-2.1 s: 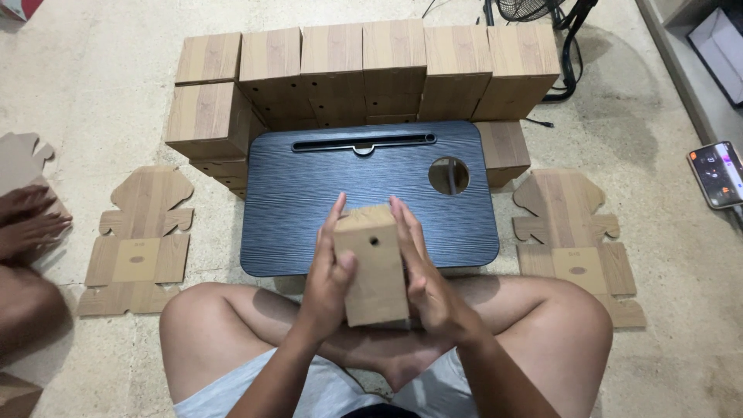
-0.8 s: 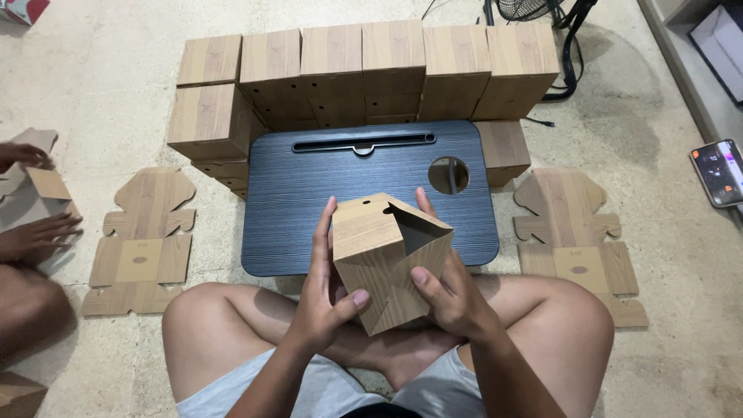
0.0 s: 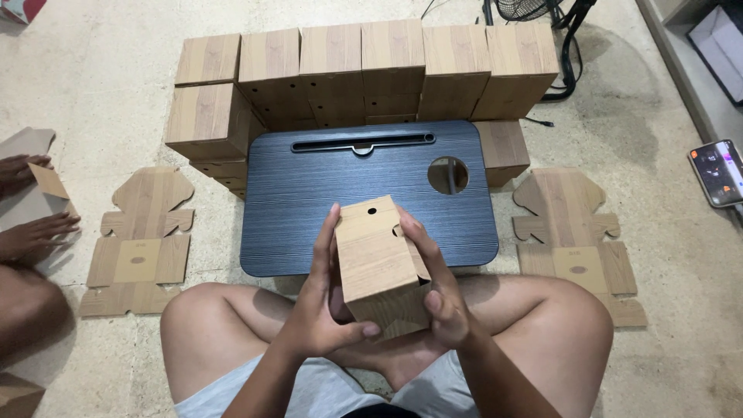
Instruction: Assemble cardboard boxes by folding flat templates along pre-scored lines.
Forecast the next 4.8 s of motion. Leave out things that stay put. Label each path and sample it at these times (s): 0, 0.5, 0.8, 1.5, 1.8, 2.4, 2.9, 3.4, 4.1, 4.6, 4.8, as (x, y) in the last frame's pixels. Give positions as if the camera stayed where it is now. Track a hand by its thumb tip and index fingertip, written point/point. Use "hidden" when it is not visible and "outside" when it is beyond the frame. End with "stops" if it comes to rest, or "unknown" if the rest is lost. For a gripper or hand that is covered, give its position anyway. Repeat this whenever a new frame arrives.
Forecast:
wood-patterned cardboard box: (382, 264) (386, 266) (391, 266) (391, 273) (392, 272) (384, 254) (392, 256) (391, 227) (526, 125) (511, 128) (511, 127)
left hand: (377, 329)/(333, 208) (373, 337)/(335, 214) (378, 340)/(342, 214) (382, 355)/(357, 238) (387, 352)/(359, 240) (390, 298)/(375, 275) (385, 328)/(316, 209) (402, 272)/(332, 214) (395, 229)/(375, 194) stops
right hand: (431, 296)/(403, 225) (439, 304)/(419, 262) (440, 304)/(421, 252) (448, 312)/(415, 261) (446, 315)/(422, 248) (414, 299)/(388, 226) (413, 304)/(405, 209) (414, 281)/(420, 206) (498, 160)/(545, 136) (483, 163)/(523, 137) (485, 165)/(523, 137)

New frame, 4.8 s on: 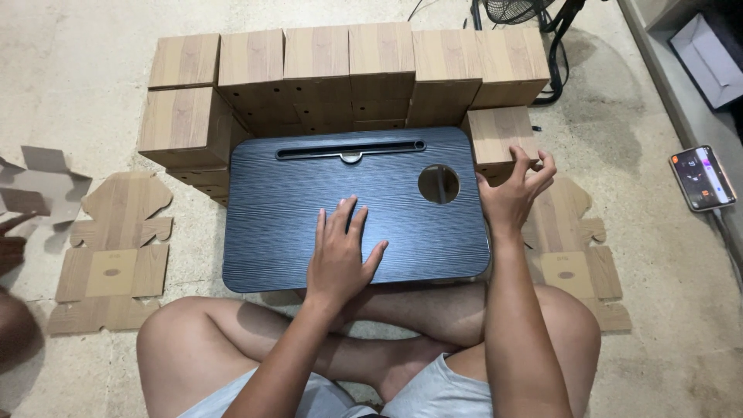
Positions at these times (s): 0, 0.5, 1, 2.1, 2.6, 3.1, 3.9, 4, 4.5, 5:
flat cardboard box template: (568, 251) (568, 251) (568, 251) (552, 241) (565, 245) hidden (427, 262) (425, 276) (408, 292) (404, 260)
left hand: (387, 243)/(366, 211) (384, 242)/(364, 210) (382, 247)/(361, 213) (379, 247)/(358, 213) (379, 247)/(357, 215) (377, 247)/(368, 209) (349, 322)/(328, 266) (362, 340)/(342, 282) (425, 362)/(426, 331) (415, 304)/(421, 268)
right hand: (475, 176)/(513, 149) (513, 181)/(568, 150) (547, 232)/(593, 210) (568, 234)/(602, 215) (618, 226)/(626, 230) (661, 238)/(692, 258) (480, 266)/(493, 259) (476, 265)/(492, 259) (435, 231)/(456, 193) (471, 233)/(477, 205)

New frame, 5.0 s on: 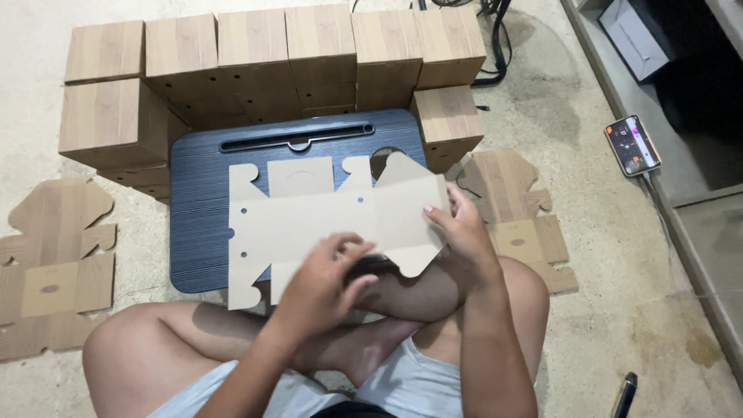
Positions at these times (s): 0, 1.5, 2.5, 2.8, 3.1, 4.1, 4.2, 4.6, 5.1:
flat cardboard box template: (334, 226) (333, 224) (323, 225) (316, 226) stops
left hand: (370, 281)/(374, 245) (308, 235)/(283, 197) (308, 236)/(293, 201) (305, 233)/(296, 199) (304, 232)/(300, 197) (318, 237)/(307, 200) stops
right hand: (422, 208)/(427, 182) (406, 204)/(426, 180) (374, 235)/(394, 176) (324, 252)/(343, 194) (317, 257)/(338, 204) (337, 255)/(358, 209) (340, 273)/(361, 224) (330, 227)/(355, 185) (343, 277)/(360, 222)

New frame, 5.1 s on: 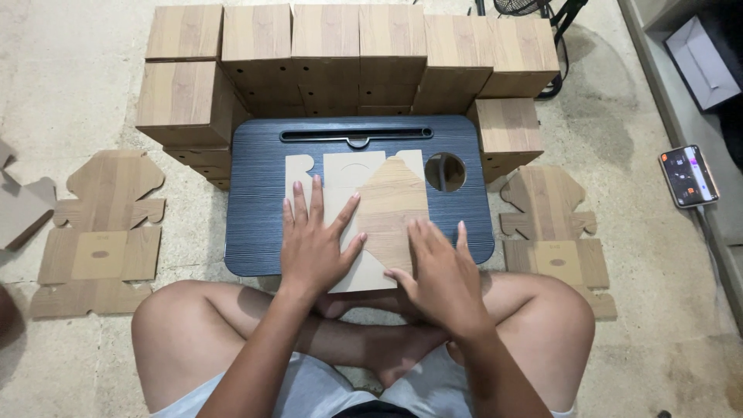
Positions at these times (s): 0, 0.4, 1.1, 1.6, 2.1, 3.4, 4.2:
flat cardboard box template: (361, 219) (362, 220) (396, 217) (384, 215) (382, 216) (380, 215) (365, 219)
left hand: (366, 234)/(358, 198) (351, 227)/(345, 196) (369, 229)/(360, 201) (346, 218)/(338, 184) (375, 230)/(356, 192) (374, 230)/(354, 192) (408, 240)/(403, 203)
right hand: (385, 277)/(408, 224) (377, 263)/(397, 207) (471, 227)/(458, 195) (352, 268)/(367, 228) (382, 225)/(408, 187) (401, 248)/(424, 207) (420, 223)/(421, 196)

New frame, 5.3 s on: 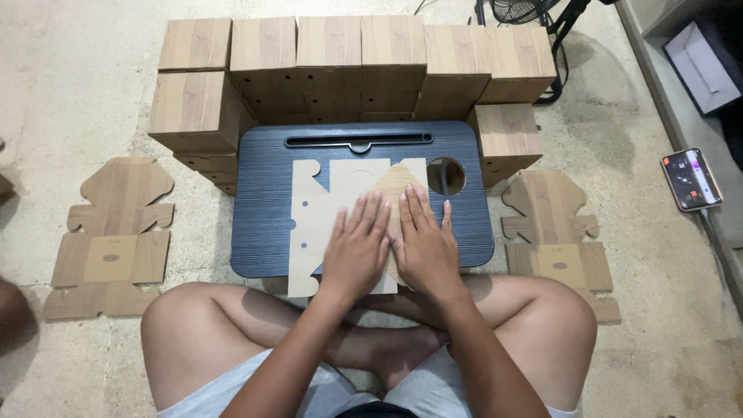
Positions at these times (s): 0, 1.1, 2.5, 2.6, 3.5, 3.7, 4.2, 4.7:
flat cardboard box template: (365, 225) (380, 224) (378, 224) (377, 222) (362, 220) (354, 221) (361, 219) (363, 222)
left hand: (389, 236)/(388, 205) (394, 263)/(366, 222) (381, 276)/(349, 234) (379, 274)/(346, 228) (376, 248)/(352, 215) (360, 258)/(335, 216) (332, 246)/(316, 215) (408, 269)/(406, 224)
right hand: (391, 234)/(400, 198) (386, 244)/(368, 216) (379, 252)/(364, 222) (378, 256)/(364, 222) (378, 259)/(371, 220) (417, 248)/(409, 205) (444, 243)/(454, 216) (441, 289)/(431, 238)

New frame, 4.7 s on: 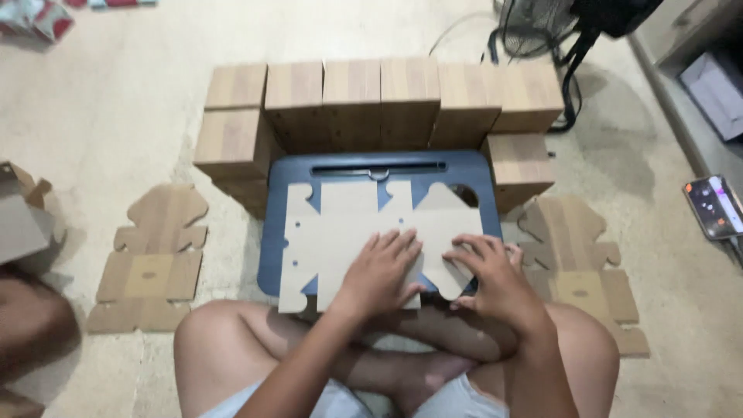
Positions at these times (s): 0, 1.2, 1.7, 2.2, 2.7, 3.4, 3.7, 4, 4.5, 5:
flat cardboard box template: (378, 242) (377, 238) (376, 237) (376, 236) (378, 236) (393, 243) stops
left hand: (422, 288)/(420, 243) (422, 258)/(415, 242) (416, 257)/(413, 240) (415, 257)/(415, 240) (389, 243)/(403, 235) (400, 262)/(396, 250) (401, 264)/(393, 249) (396, 266)/(391, 249) stops
right hand: (456, 309)/(446, 257) (452, 263)/(475, 215) (457, 265)/(483, 213) (427, 265)/(448, 220) (435, 277)/(419, 272) (413, 268)/(430, 244) (413, 270)/(433, 222) (424, 271)/(438, 220) stops

